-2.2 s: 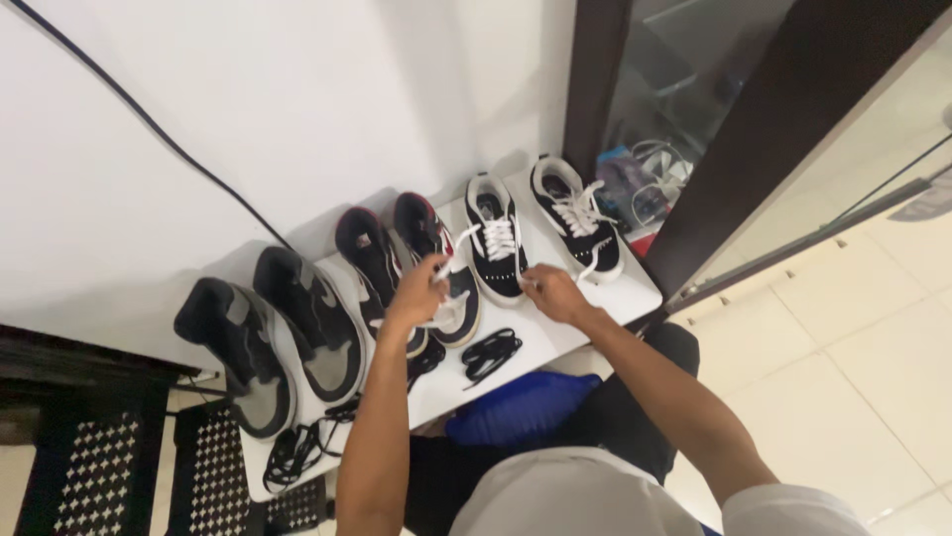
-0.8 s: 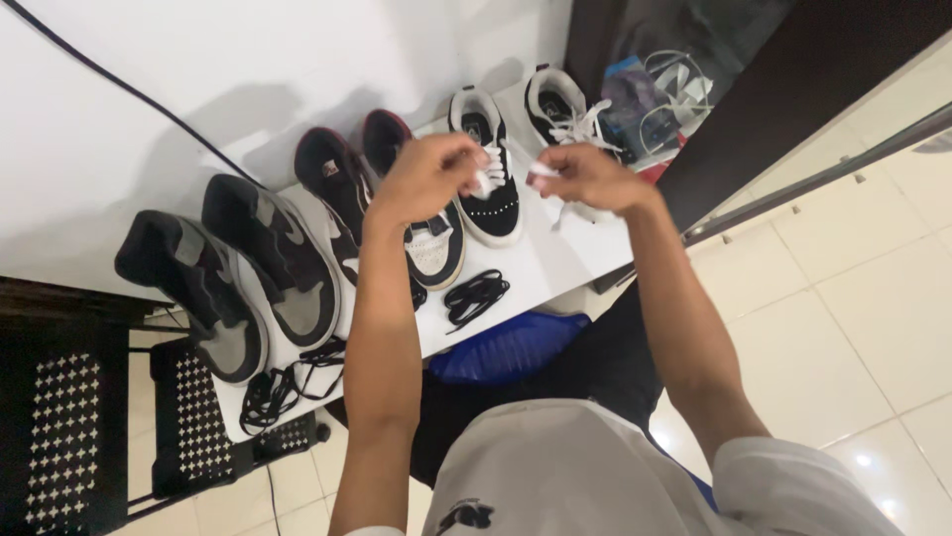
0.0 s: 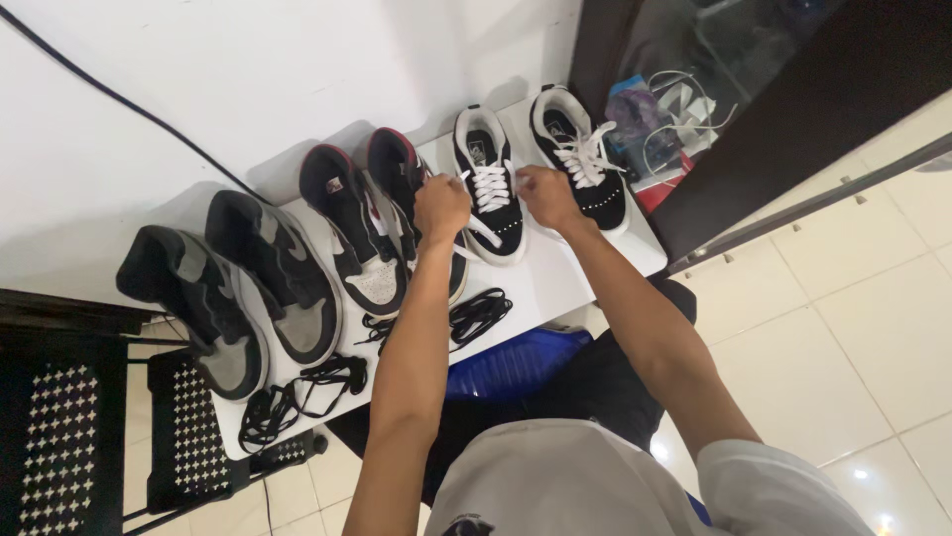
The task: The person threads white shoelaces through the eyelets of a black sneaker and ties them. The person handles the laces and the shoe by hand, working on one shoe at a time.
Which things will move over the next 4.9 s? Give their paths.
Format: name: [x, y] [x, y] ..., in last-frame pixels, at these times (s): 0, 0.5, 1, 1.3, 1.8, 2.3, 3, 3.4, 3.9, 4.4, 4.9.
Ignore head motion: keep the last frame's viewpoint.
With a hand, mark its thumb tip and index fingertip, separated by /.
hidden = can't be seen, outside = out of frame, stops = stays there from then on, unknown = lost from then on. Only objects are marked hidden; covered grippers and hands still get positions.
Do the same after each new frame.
left hand: [456, 182]/[455, 184] [435, 181]/[435, 182] [448, 180]/[447, 184] [449, 166]/[458, 155] [495, 197]/[500, 195] [479, 178]/[476, 178] [487, 192]/[495, 200] [491, 195]/[492, 196] [460, 181]/[463, 174] [444, 179]/[442, 182] [444, 181]/[438, 185]
right hand: [521, 187]/[520, 171] [527, 161]/[527, 160] [523, 177]/[530, 176] [502, 194]/[509, 188] [488, 162]/[488, 151] [484, 169]/[485, 176] [495, 198]/[484, 189] [505, 206]/[523, 200] [538, 151]/[562, 159] [554, 158]/[562, 160] [553, 163]/[566, 173]

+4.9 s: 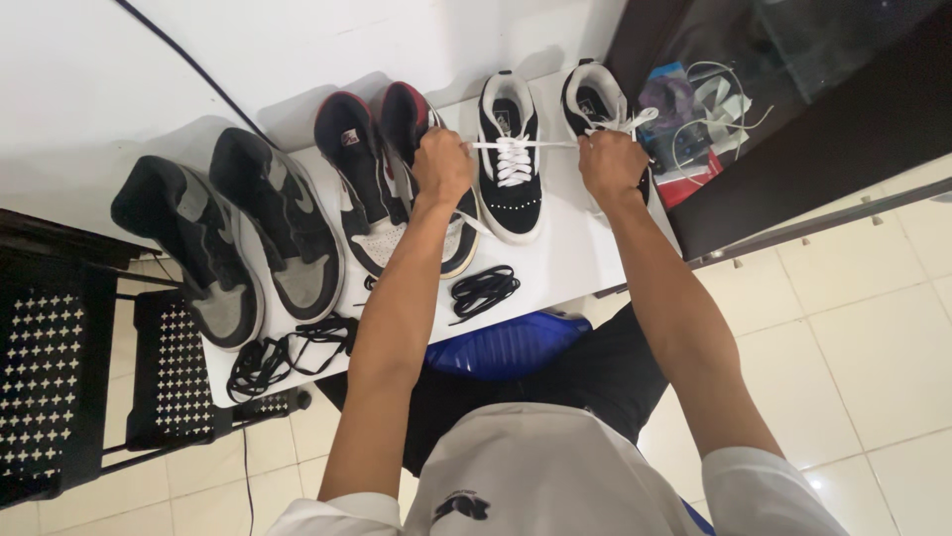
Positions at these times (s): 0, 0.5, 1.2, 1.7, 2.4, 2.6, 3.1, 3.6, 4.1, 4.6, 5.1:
left hand: [467, 145]/[461, 148] [475, 161]/[468, 147] [453, 158]/[457, 156] [457, 133]/[464, 133] [467, 150]/[475, 139] [462, 162]/[474, 147] [501, 135]/[509, 137] [513, 130]/[521, 143] [522, 142]/[526, 159] [513, 137]/[511, 141] [517, 147]/[511, 150]
right hand: [582, 140]/[594, 152] [563, 155]/[569, 137] [542, 162]/[546, 162] [555, 154]/[559, 147] [561, 154]/[560, 141] [557, 149]/[556, 141] [532, 160]/[525, 146] [527, 147]/[517, 123] [529, 132]/[531, 112] [525, 158]/[517, 121] [527, 159]/[513, 139]

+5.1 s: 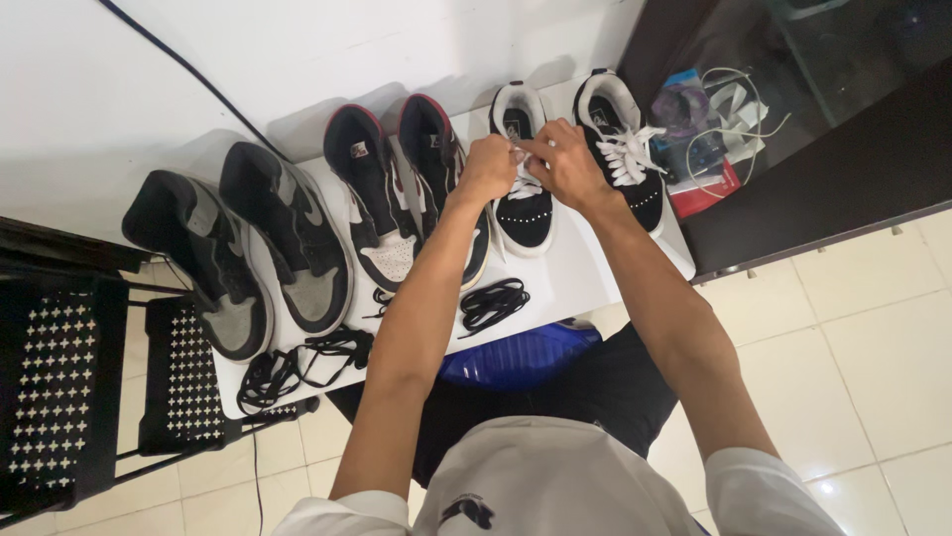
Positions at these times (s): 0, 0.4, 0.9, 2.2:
left hand: [522, 152]/[516, 156] [520, 144]/[519, 144] [516, 150]/[520, 157] [473, 162]/[473, 155]
right hand: [532, 164]/[519, 145] [536, 155]/[531, 144] [534, 155]/[539, 151] [570, 147]/[577, 147]

